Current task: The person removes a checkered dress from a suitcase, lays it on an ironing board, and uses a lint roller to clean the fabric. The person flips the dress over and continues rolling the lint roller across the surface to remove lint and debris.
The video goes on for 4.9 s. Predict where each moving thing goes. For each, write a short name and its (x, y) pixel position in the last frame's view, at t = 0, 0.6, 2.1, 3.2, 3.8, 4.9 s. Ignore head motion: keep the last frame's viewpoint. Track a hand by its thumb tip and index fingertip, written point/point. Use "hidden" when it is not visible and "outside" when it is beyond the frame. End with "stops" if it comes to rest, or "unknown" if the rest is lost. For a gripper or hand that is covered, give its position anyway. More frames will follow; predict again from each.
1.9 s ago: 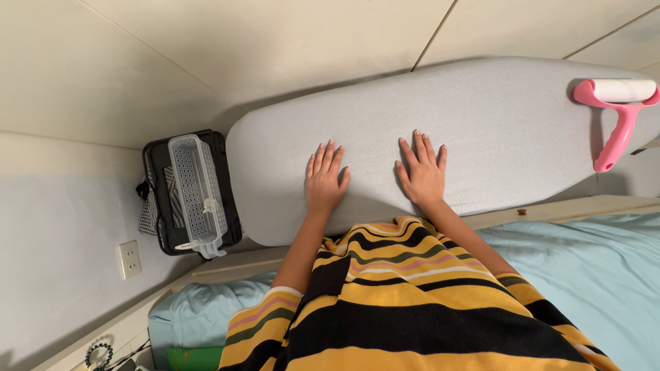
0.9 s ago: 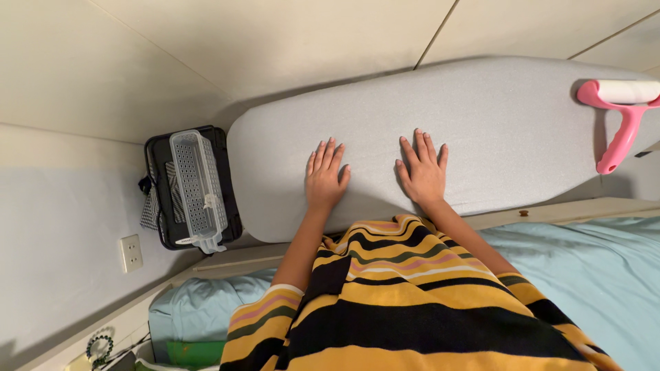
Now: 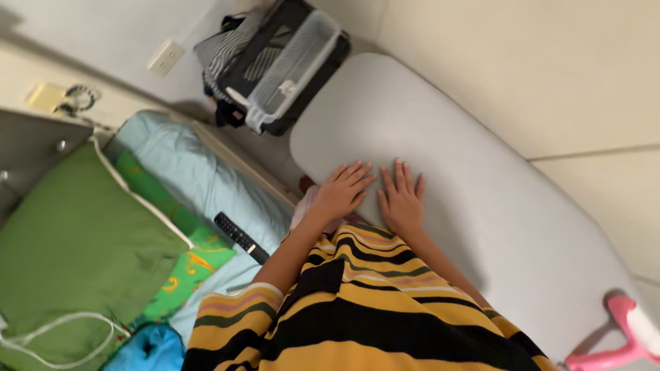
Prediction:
black and white checkered dress: (235, 49) (235, 49) outside (437, 166) (463, 147) (408, 175)
left hand: (365, 193)/(373, 175) (229, 137)/(230, 130) outside (352, 204)/(377, 186) (424, 70)/(404, 82) (292, 171)/(325, 160)
right hand: (380, 192)/(386, 167) (241, 87)/(241, 82) outside (409, 247)/(447, 226) (515, 240)/(529, 242) (420, 282)/(423, 265)

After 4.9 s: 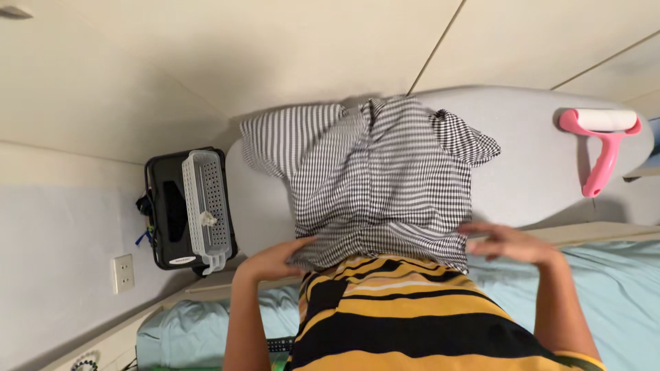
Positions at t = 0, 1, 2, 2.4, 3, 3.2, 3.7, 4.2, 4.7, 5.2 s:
black and white checkered dress: (376, 185) (379, 151) (362, 142) (358, 138) (356, 137) (357, 141) (353, 140) (379, 110) (387, 126) (378, 174)
left hand: (301, 274)/(314, 240) (294, 141)/(286, 148) (294, 151)/(283, 143) (295, 157)/(296, 155) (295, 159)/(292, 151) (297, 161)/(291, 151) (277, 154)/(260, 150) (258, 107)/(254, 93) (258, 158)/(248, 141) (288, 247)/(286, 228)
right hand: (472, 245)/(460, 229) (467, 121)/(509, 111) (490, 166)/(509, 154) (510, 203)/(502, 200) (510, 212)/(522, 219) (497, 178)/(516, 175) (451, 94)/(450, 84) (511, 99)/(509, 83) (559, 136)/(557, 124) (510, 236)/(498, 225)

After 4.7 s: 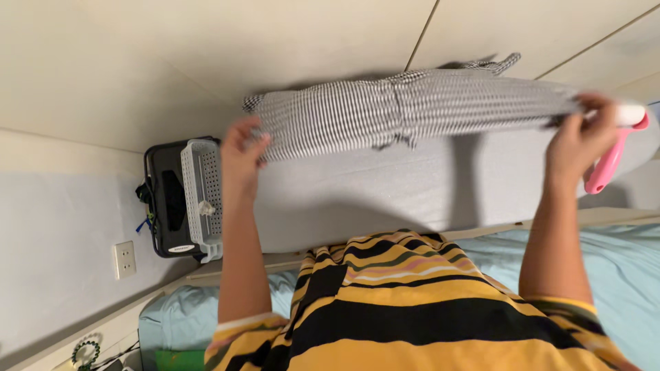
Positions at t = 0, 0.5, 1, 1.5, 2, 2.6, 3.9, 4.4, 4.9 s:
black and white checkered dress: (397, 108) (387, 158) (389, 163) (381, 162) (385, 163) (383, 172) stops
pink lint roller: (622, 134) (622, 134) (622, 134) (622, 134) (622, 134) (364, 211) (471, 225) (593, 226) (326, 246)
left hand: (267, 140)/(257, 122) (296, 231)/(294, 212) (295, 230)/(286, 224) (269, 134)/(255, 139) (295, 184)/(259, 167) (293, 253)/(287, 218) (289, 262)/(285, 217) (293, 262)/(283, 213) (289, 244)/(287, 222)
right hand: (574, 117)/(572, 104) (519, 220)/(507, 209) (511, 225)/(518, 219) (466, 106)/(491, 84) (583, 147)/(649, 142) (380, 226)/(386, 205) (490, 235)/(489, 213) (594, 230)/(604, 224) (337, 257)/(341, 252)

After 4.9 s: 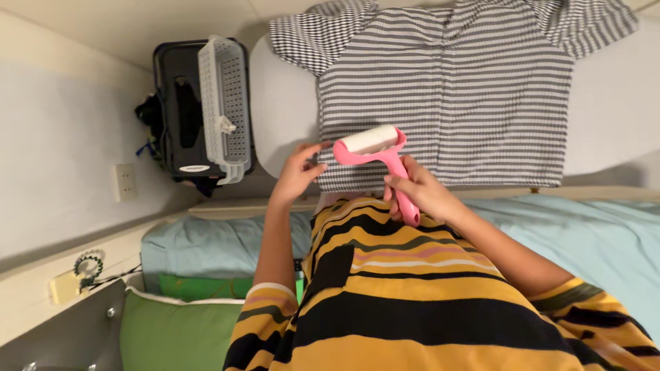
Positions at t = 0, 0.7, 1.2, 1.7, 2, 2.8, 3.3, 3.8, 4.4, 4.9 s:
pink lint roller: (383, 159) (326, 69) (302, 6) (397, 168) (391, 145) (393, 16) (455, 167) (432, 149) (448, 11) (491, 167)
left hand: (325, 166)/(325, 142) (323, 182)/(321, 155) (322, 181)/(321, 158) (356, 174)/(326, 127) (361, 182)/(328, 130) (355, 176)/(329, 136) (384, 169)/(357, 125) (403, 184)/(380, 129) (401, 188)/(380, 132) (433, 175)/(411, 118)
right hand: (389, 176)/(390, 174) (323, 81)/(331, 86) (305, 19)/(310, 22) (405, 181)/(401, 189) (392, 161)/(393, 170) (395, 29)/(390, 36) (463, 184)/(453, 191) (428, 164)/(427, 169) (450, 23)/(443, 33) (496, 186)/(485, 191)

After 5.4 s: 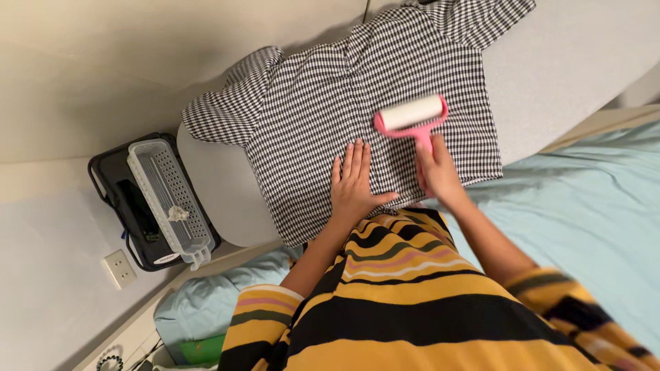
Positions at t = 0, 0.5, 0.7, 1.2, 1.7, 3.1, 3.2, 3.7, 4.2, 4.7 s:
black and white checkered dress: (361, 122) (361, 122) (361, 122) (361, 122) (361, 122) (361, 122) (361, 122) (361, 122) (361, 122) (381, 121)
pink lint roller: (420, 130) (391, 31) (428, 26) (497, 166) (464, 108) (508, 109) (502, 77) (608, 12) (606, 38) (585, 49)
left hand: (399, 198)/(365, 148) (398, 201)/(366, 150) (399, 201)/(365, 150) (436, 212)/(449, 181) (431, 207)/(445, 193) (460, 221)/(472, 180) (456, 214)/(472, 179) (452, 205)/(474, 184) (297, 147)/(286, 140) (275, 157)/(267, 165)
right hand: (419, 144)/(422, 153) (399, 37)/(398, 48) (432, 44)/(428, 48) (499, 184)/(491, 187) (460, 122)/(462, 131) (503, 125)/(506, 126) (495, 91)/(499, 95) (592, 37)/(577, 43) (594, 70)/(602, 66) (493, 96)/(503, 100)

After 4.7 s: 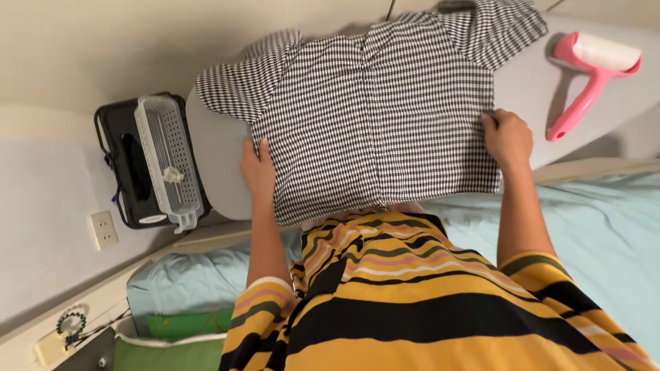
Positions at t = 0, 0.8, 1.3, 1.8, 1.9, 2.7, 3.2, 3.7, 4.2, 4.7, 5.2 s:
black and white checkered dress: (371, 122) (376, 133) (369, 132) (347, 133) (344, 138) (337, 142) (359, 135) (382, 137) (398, 139) (386, 114) (382, 130)
pink lint roller: (599, 72) (599, 72) (599, 72) (599, 72) (599, 72) (599, 72) (597, 75) (587, 75) (648, 124) (414, 160) (325, 216)
left hand: (265, 140)/(256, 148) (225, 164)/(220, 164) (220, 121)/(206, 120) (229, 180)/(207, 157) (237, 189)/(204, 158) (213, 184)/(190, 178) (385, 73)/(390, 63) (516, 15)/(509, 2) (567, 12)/outside (268, 163)/(262, 164) (283, 203)/(268, 206)
right hand: (484, 116)/(494, 122) (519, 139)/(533, 138) (388, 74)/(397, 43) (308, 77)/(309, 47) (279, 100)/(273, 70) (290, 91)/(289, 64) (556, 106)/(574, 107) (525, 117)/(542, 115) (576, 141)/(587, 147) (432, 184)/(418, 185) (346, 236)/(342, 233)

